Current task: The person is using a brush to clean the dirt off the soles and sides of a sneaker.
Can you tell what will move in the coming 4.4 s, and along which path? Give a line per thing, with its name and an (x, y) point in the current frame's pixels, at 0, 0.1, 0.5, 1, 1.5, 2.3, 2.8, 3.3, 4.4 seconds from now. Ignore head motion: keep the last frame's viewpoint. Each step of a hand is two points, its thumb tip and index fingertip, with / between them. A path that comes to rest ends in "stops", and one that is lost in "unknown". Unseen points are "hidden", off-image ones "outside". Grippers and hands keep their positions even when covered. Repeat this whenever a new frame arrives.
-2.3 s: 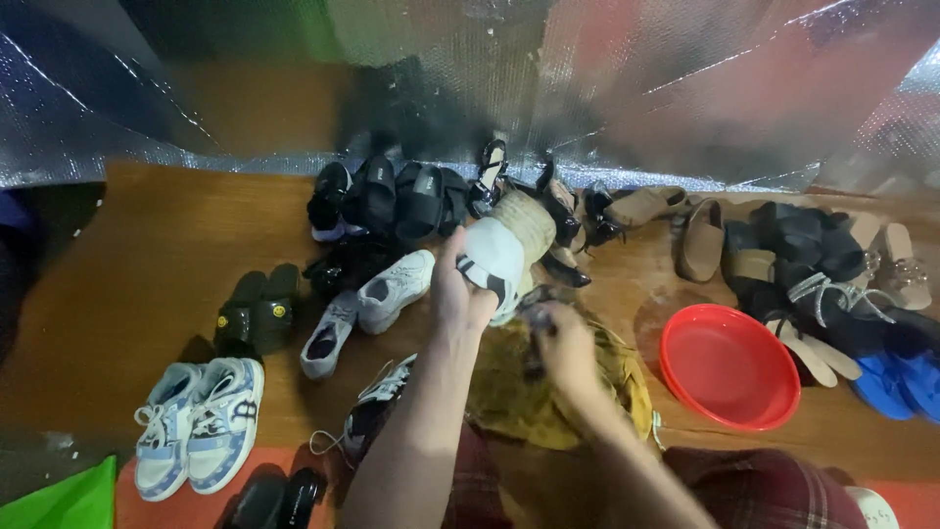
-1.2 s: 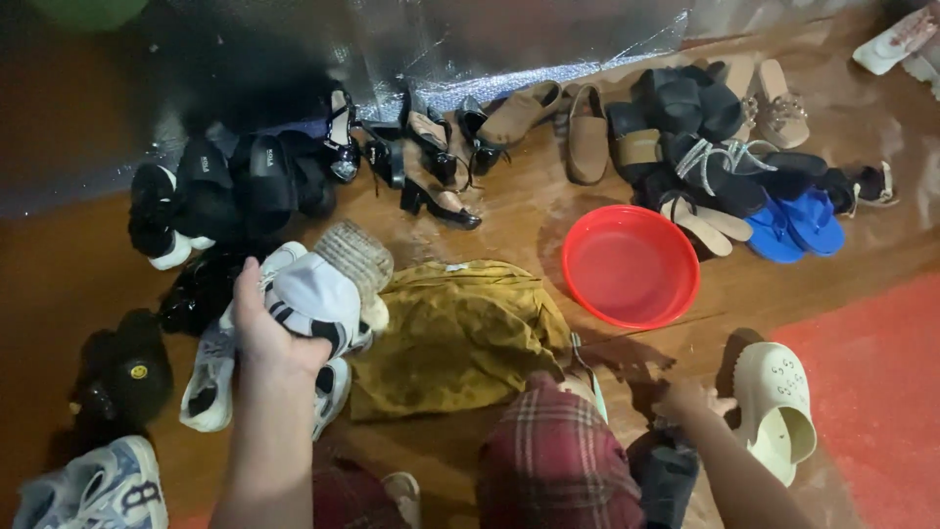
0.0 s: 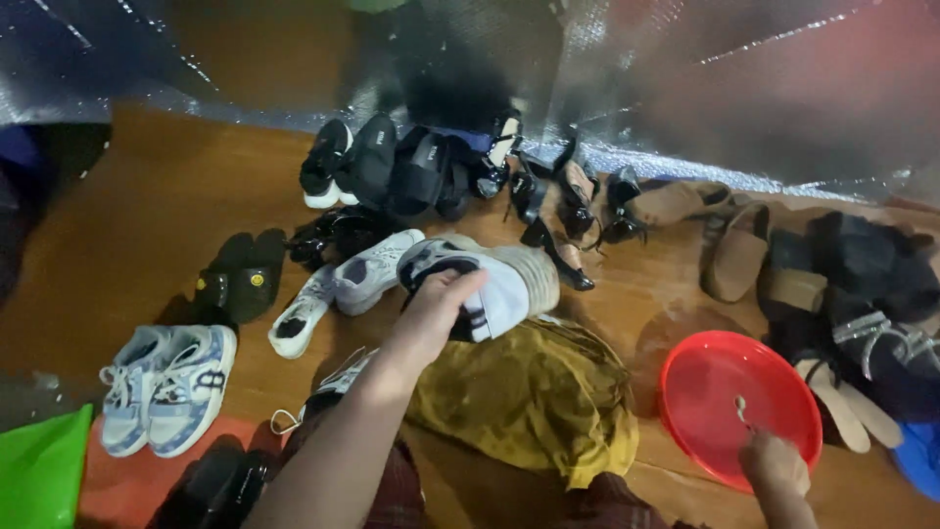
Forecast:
white and black chunky sneaker: (485, 287) (479, 293) (475, 314) (462, 280) (449, 287) (458, 325) (458, 331) (462, 322) (472, 311)
pale green toothbrush: (746, 419) (733, 435) (705, 430) (617, 314) (419, 314) (420, 385) (432, 382) (442, 388) (441, 368)
left hand: (475, 275)/(485, 289) (480, 281)/(485, 299) (484, 298)/(485, 313) (440, 263)/(443, 269) (446, 264)/(442, 270) (452, 276)/(452, 291) (454, 282)/(450, 292) (457, 274)/(452, 285) (486, 273)/(460, 273)
right hand: (748, 437)/(751, 444) (749, 440)/(756, 443) (718, 431)/(728, 439) (679, 337)/(673, 329) (514, 343)/(505, 309) (485, 384)/(493, 354) (493, 392)/(505, 360) (495, 406)/(511, 364) (529, 387)/(533, 333)

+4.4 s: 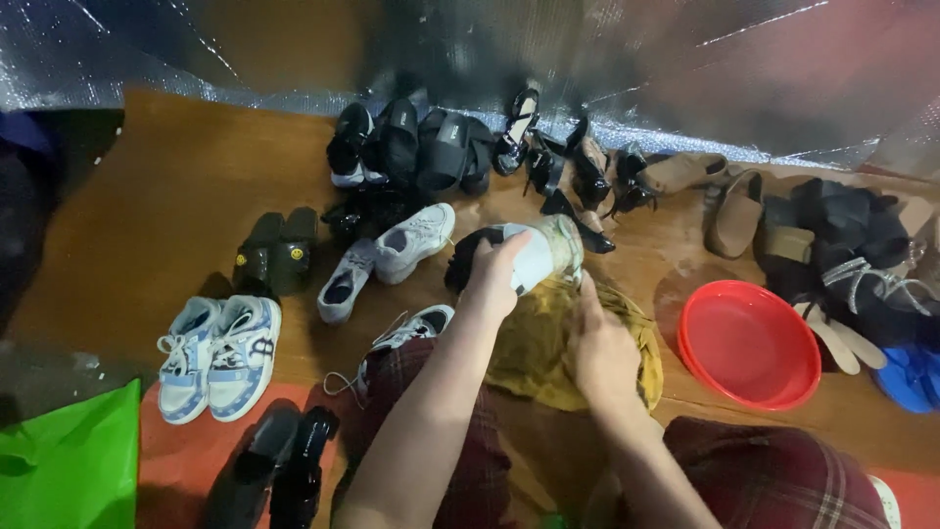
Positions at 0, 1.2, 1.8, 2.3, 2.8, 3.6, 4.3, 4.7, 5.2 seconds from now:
white and black chunky sneaker: (529, 256) (526, 280) (527, 268) (535, 270) (533, 254) (521, 262) (538, 267) (541, 283) (538, 281)
pale green toothbrush: (574, 264) (579, 283) (557, 285) (563, 282) (561, 281) (578, 267) (575, 244) (582, 258) (577, 247)
left hand: (550, 216)/(508, 226) (524, 243)/(520, 247) (512, 232)/(519, 239) (517, 214)/(504, 241) (530, 218)/(527, 229) (562, 257)/(549, 262) (529, 220)/(518, 231) (537, 224)/(523, 242) (533, 220)/(515, 240)
right hand: (579, 321)/(580, 274) (573, 347)/(588, 307) (566, 353)/(568, 301) (562, 342)/(573, 292) (552, 338)/(572, 292) (560, 328)/(581, 282) (557, 300)/(572, 254) (570, 301)/(582, 268) (564, 295)/(578, 263)

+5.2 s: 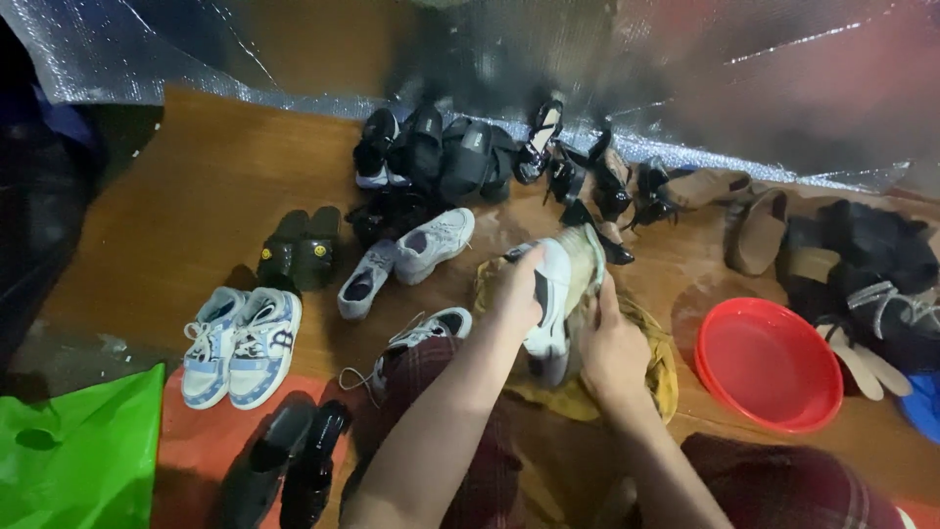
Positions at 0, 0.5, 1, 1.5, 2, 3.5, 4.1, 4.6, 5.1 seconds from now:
white and black chunky sneaker: (558, 294) (554, 290) (556, 292) (545, 294) (543, 285) (568, 247) (571, 235) (589, 219) (594, 206)
pale green toothbrush: (598, 262) (599, 266) (599, 269) (581, 300) (579, 298) (613, 212) (592, 191) (593, 203) (619, 217)
left hand: (555, 233)/(535, 252) (551, 228)/(535, 247) (542, 226)/(524, 246) (531, 225)/(517, 241) (540, 224)/(522, 228) (579, 150)/(544, 178) (558, 136)/(544, 162) (594, 128)/(576, 167) (574, 132)/(562, 162)
right hand: (584, 308)/(598, 277) (591, 309)/(596, 298) (587, 316)/(593, 312) (574, 339)/(581, 332) (578, 337)/(582, 321) (617, 282)/(615, 225) (602, 267)/(600, 211) (614, 276)/(606, 225) (626, 270)/(619, 220)

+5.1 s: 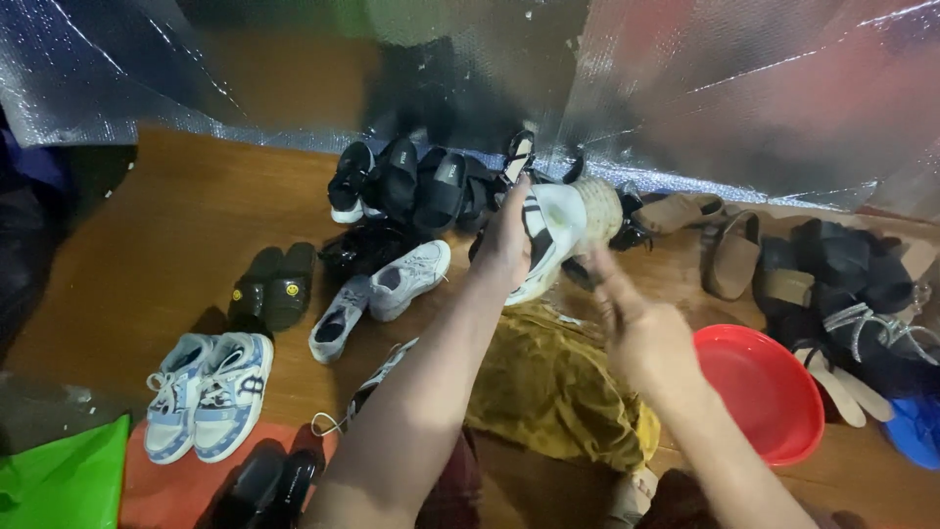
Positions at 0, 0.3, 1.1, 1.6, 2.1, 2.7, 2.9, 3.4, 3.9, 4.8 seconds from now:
white and black chunky sneaker: (561, 232) (571, 231) (566, 231) (562, 220) (570, 260) (563, 270) (547, 259) (556, 269) (550, 270) (540, 270)
pale green toothbrush: (585, 244) (584, 223) (575, 219) (584, 227) (599, 214) (586, 229) (557, 267) (604, 210) (571, 256) (589, 270)
left hand: (536, 162)/(530, 189) (560, 187)/(565, 217) (549, 166)/(541, 194) (594, 189)/(573, 188) (562, 171)/(558, 207) (553, 177)/(548, 199) (518, 167)/(521, 181) (533, 169)/(529, 182) (529, 178)/(530, 191) (534, 183)/(531, 197)
right hand: (593, 296)/(584, 246) (597, 283)/(591, 234) (599, 285)/(599, 229) (585, 297)/(593, 240) (607, 295)/(607, 237) (605, 302)/(596, 255) (606, 327)/(580, 285) (613, 279)/(604, 230) (618, 309)/(590, 276) (643, 310)/(614, 275)

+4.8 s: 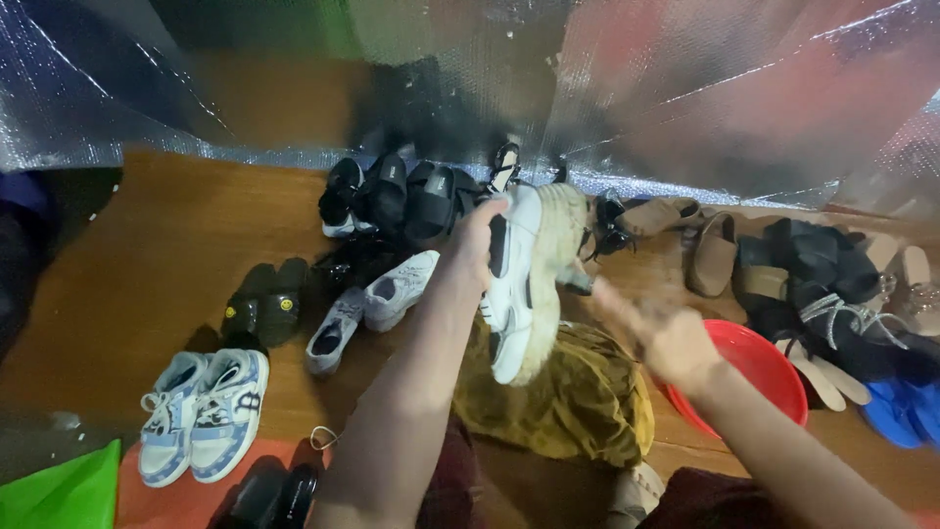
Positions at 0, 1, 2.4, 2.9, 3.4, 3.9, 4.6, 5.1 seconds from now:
white and black chunky sneaker: (529, 279) (540, 286) (575, 258) (546, 266) (562, 271) (563, 278) (559, 281) (551, 268)
pale green toothbrush: (576, 278) (586, 276) (628, 233) (641, 211) (582, 250) (573, 260) (628, 240) (592, 268)
left hand: (519, 196)/(516, 210) (525, 202)/(523, 212) (549, 185)/(558, 186) (552, 206)/(543, 205) (561, 216)/(542, 209) (565, 217)/(547, 210) (559, 218)/(547, 211) (545, 202)/(537, 202)
right hand: (629, 313)/(600, 281) (645, 305)/(611, 281) (621, 271)/(636, 247) (652, 268)/(642, 235) (617, 300)/(603, 256) (629, 326)/(603, 275) (647, 297)/(636, 249) (624, 319)/(613, 274)

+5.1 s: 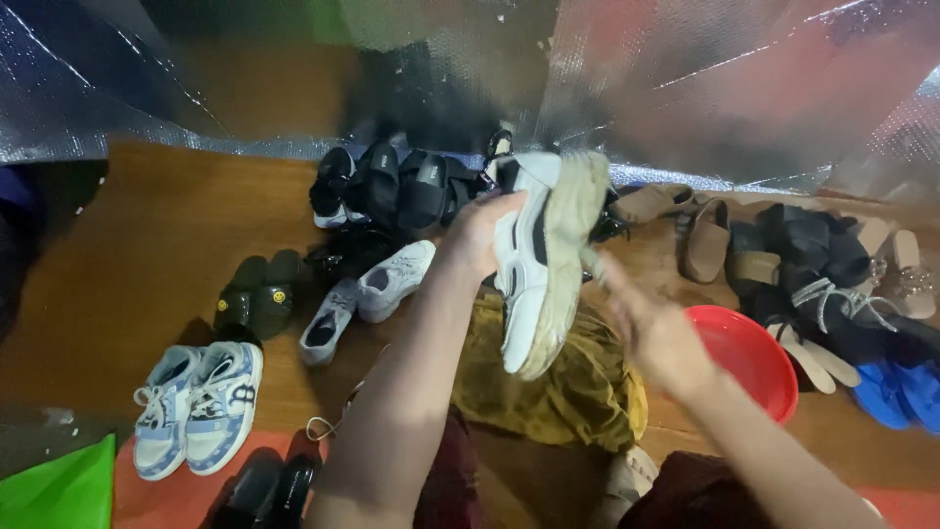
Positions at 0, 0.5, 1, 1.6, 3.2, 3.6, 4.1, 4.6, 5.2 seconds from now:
white and black chunky sneaker: (546, 259) (552, 232) (585, 213) (596, 205) (554, 221) (534, 211) (513, 201) (521, 201) (497, 194)
pale green toothbrush: (587, 259) (608, 248) (632, 189) (647, 190) (710, 348) (631, 263) (560, 275) (578, 223) (549, 273)
left hand: (541, 193)/(533, 193) (527, 175)/(520, 171) (540, 194)/(499, 156) (581, 236)/(561, 220) (538, 196)/(547, 193) (491, 182)/(512, 183) (483, 174)/(501, 174) (493, 186)/(500, 178) (463, 177)/(486, 176)
right hand: (620, 310)/(609, 265) (612, 293)/(617, 259) (637, 253)/(600, 269) (670, 233)/(618, 260) (718, 371)/(711, 373) (673, 322)/(656, 293) (597, 331)/(579, 280) (592, 283)/(583, 240) (574, 320)/(576, 271)

